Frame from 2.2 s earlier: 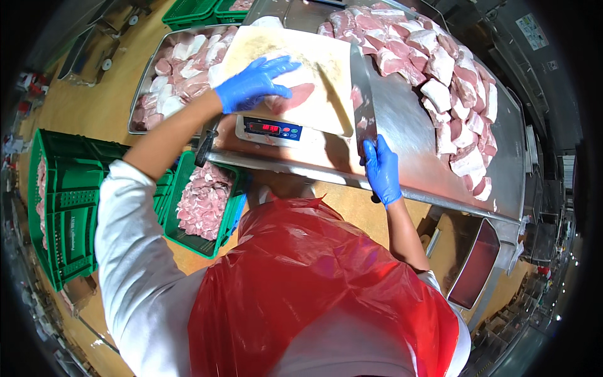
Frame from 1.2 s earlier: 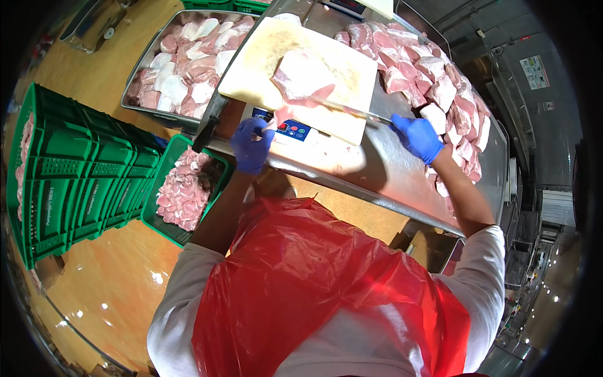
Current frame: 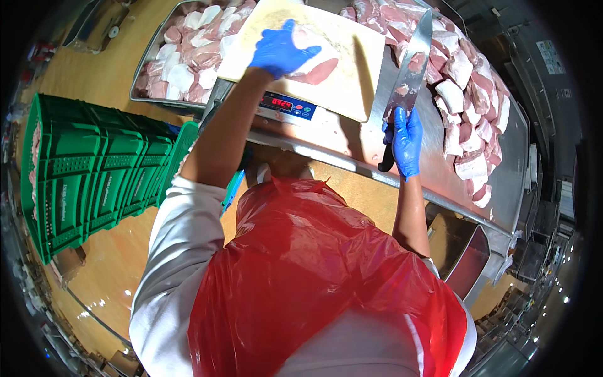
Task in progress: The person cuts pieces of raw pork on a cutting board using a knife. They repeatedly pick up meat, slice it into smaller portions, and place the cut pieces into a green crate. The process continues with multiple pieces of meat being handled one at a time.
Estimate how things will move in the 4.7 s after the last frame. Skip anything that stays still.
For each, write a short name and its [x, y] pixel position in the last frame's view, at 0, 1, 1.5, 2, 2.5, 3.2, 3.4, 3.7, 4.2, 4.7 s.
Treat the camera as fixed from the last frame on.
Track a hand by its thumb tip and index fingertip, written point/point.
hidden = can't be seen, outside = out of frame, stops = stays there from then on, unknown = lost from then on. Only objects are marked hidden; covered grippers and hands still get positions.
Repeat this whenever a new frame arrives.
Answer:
large black-handled knife: [407, 85] [407, 100] [416, 177] [404, 232] [417, 221] [391, 123] [324, 69] [284, 51] [378, 91] [357, 46]
rounded pork piece with white fat: [311, 57] outside hidden hidden hidden hidden hidden hidden hidden hidden
lean pink pork piece: [419, 59] [419, 59] [419, 59] [407, 47] [407, 63] [310, 49] stops
left hand: [314, 54]/[293, 25] outside [412, 49]/[405, 45] [403, 66]/[409, 50] [408, 56]/[413, 52] [279, 94]/[277, 76] [294, 83]/[285, 75] [298, 79]/[295, 79] [304, 82]/[300, 69] [223, 72]/[221, 67]
right hand: [397, 108]/[391, 109] [399, 121]/[394, 125] [405, 192]/[401, 192] [394, 239]/[389, 240] [409, 229]/[402, 231] [389, 140]/[388, 141] [345, 100]/[350, 98] [314, 75]/[319, 70] [398, 115]/[403, 110] [370, 75]/[373, 71]

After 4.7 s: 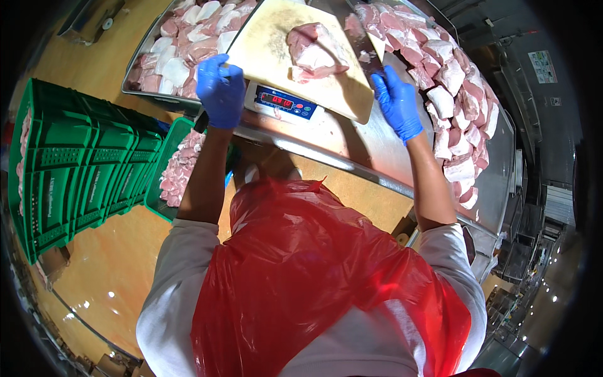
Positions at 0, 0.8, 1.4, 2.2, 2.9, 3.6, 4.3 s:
large black-handled knife: [363, 49] [295, 53] [407, 81] [297, 43] [420, 151] [396, 230] [424, 210]
lean pink pork piece: [316, 52] [316, 52] [316, 52] [195, 109] hidden hidden hidden
left hand: [229, 65]/[227, 60] [300, 87]/[295, 83] [171, 174]/[170, 163] [187, 113]/[203, 97] [366, 22]/[361, 11] [373, 62]/[365, 47] [389, 117]/[393, 103]
right hand: [373, 78]/[376, 74] [323, 78]/[327, 72] [405, 103]/[402, 110] [306, 75]/[300, 73] [415, 165]/[407, 158] [389, 234]/[384, 231] [416, 217]/[411, 212]

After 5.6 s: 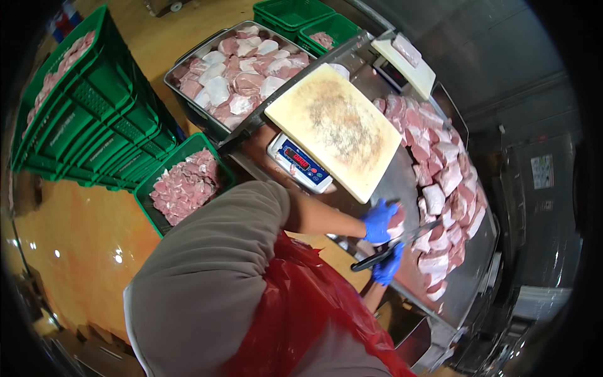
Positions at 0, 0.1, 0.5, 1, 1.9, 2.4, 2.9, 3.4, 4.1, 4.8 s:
large black-handled knife: [400, 242] [412, 226] [383, 158] [325, 96] [318, 127] [371, 193] [377, 123] [329, 111] [346, 141] [384, 179]
rectangular fat-capped pork piece: [394, 221] [400, 201] [340, 123] [340, 123] [340, 123] [340, 123] [341, 124] [343, 130] stops
small pork trimming: hidden hidden hidden hidden hidden hidden hidden [312, 129] [297, 140] hidden
left hand: [386, 229]/[392, 205] [391, 216]/[397, 190] [296, 118]/[297, 114] [315, 122]/[308, 122] [308, 136]/[306, 133] [203, 148]/[202, 145] [311, 123]/[314, 119] [309, 134]/[309, 132] [297, 145]/[296, 142] [239, 165]/[237, 158]
right hand: [399, 238]/[395, 230] [410, 230]/[406, 220] [375, 166]/[368, 164] [323, 124]/[329, 122] [329, 162]/[333, 157] [362, 211]/[359, 210] [370, 128]/[364, 128] [328, 143]/[333, 144] [356, 175]/[362, 173] [380, 199]/[379, 199]

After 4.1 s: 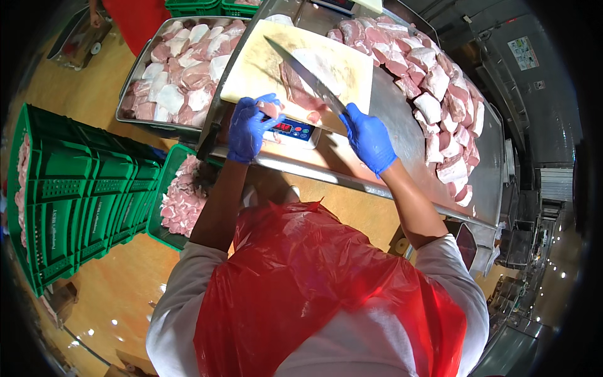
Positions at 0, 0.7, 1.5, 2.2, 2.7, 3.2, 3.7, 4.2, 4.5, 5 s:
large black-handled knife: [320, 90] [375, 112] [365, 63] [342, 134] [299, 87] [355, 118] [358, 86] [358, 94] [336, 97] [298, 111]
small pork trimming: hidden hidden hidden hidden [289, 114] [199, 145] hidden hidden hidden hidden
left hand: [272, 114]/[270, 113] [227, 158]/[222, 153] [269, 92]/[267, 96] [266, 111]/[264, 116] [294, 115]/[291, 112] [201, 154]/[199, 158] [309, 126]/[307, 116] [310, 114]/[309, 111] [281, 123]/[278, 123] [283, 126]/[278, 129]
right hand: [345, 120]/[350, 116] [379, 135]/[378, 134] [355, 75]/[350, 77] [359, 150]/[363, 143] [323, 108]/[326, 105] [383, 134]/[383, 134] [362, 109]/[358, 113] [361, 118]/[358, 121] [348, 126]/[349, 121] [324, 122]/[323, 115]

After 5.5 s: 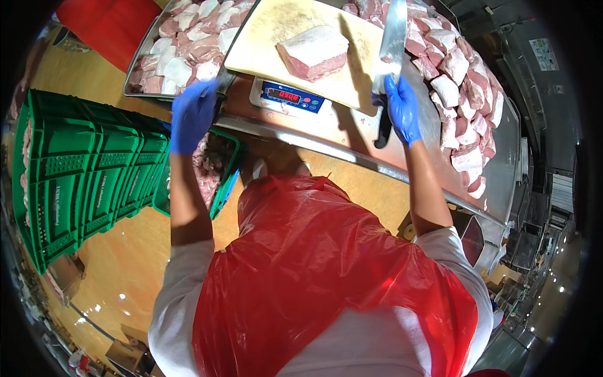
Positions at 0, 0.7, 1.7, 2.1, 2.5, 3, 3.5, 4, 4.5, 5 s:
large black-handled knife: [388, 66] [340, 33] [426, 166] [428, 183] [436, 201] [438, 161] [362, 80] [283, 52] [370, 104] [372, 41]
rectangular fat-capped pork piece: [313, 53] [294, 67] hidden hidden hidden hidden hidden hidden hidden hidden
pork piece with thick white fat cap: [446, 91] [446, 91] [446, 91] [449, 88] [444, 84] [414, 64] [307, 51] [307, 51] [307, 51] [313, 56]
left hand: [212, 98]/[213, 85] [292, 69]/[291, 53] [408, 47]/[407, 40] [432, 92]/[428, 67] [437, 87]/[428, 70] [397, 66]/[392, 41] [262, 76]/[258, 60] [283, 67]/[278, 67] [191, 122]/[187, 119] [286, 41]/[285, 40]
right hand: [385, 76]/[378, 76] [341, 44]/[333, 38] [419, 175]/[412, 170] [421, 191]/[416, 188] [431, 205]/[426, 201] [432, 169]/[428, 165] [362, 109]/[364, 111] [309, 92]/[312, 84] [363, 134]/[364, 133] [363, 45]/[358, 46]

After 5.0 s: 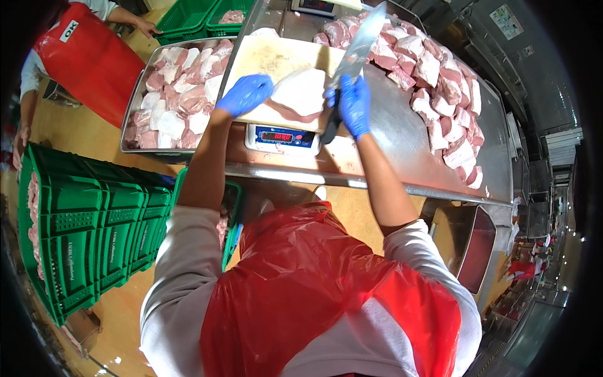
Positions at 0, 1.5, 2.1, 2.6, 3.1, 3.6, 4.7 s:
large black-handled knife: [349, 71] [332, 140] [330, 90] [352, 71] [286, 84] [352, 114] [337, 158]
pork piece with thick white fat cap: [298, 95] [306, 98] [297, 93] [307, 83] stops
left hand: [271, 85]/[269, 84] [271, 131]/[265, 129] [294, 73]/[293, 66] [275, 118]/[272, 116] [290, 110]/[285, 114] [305, 120]/[300, 108] [271, 111]/[272, 113]
right hand: [341, 77]/[336, 79] [355, 159]/[355, 151] [330, 101]/[324, 100] [349, 89]/[352, 86] [310, 115]/[312, 108] [367, 155]/[370, 149] [364, 188]/[361, 176]

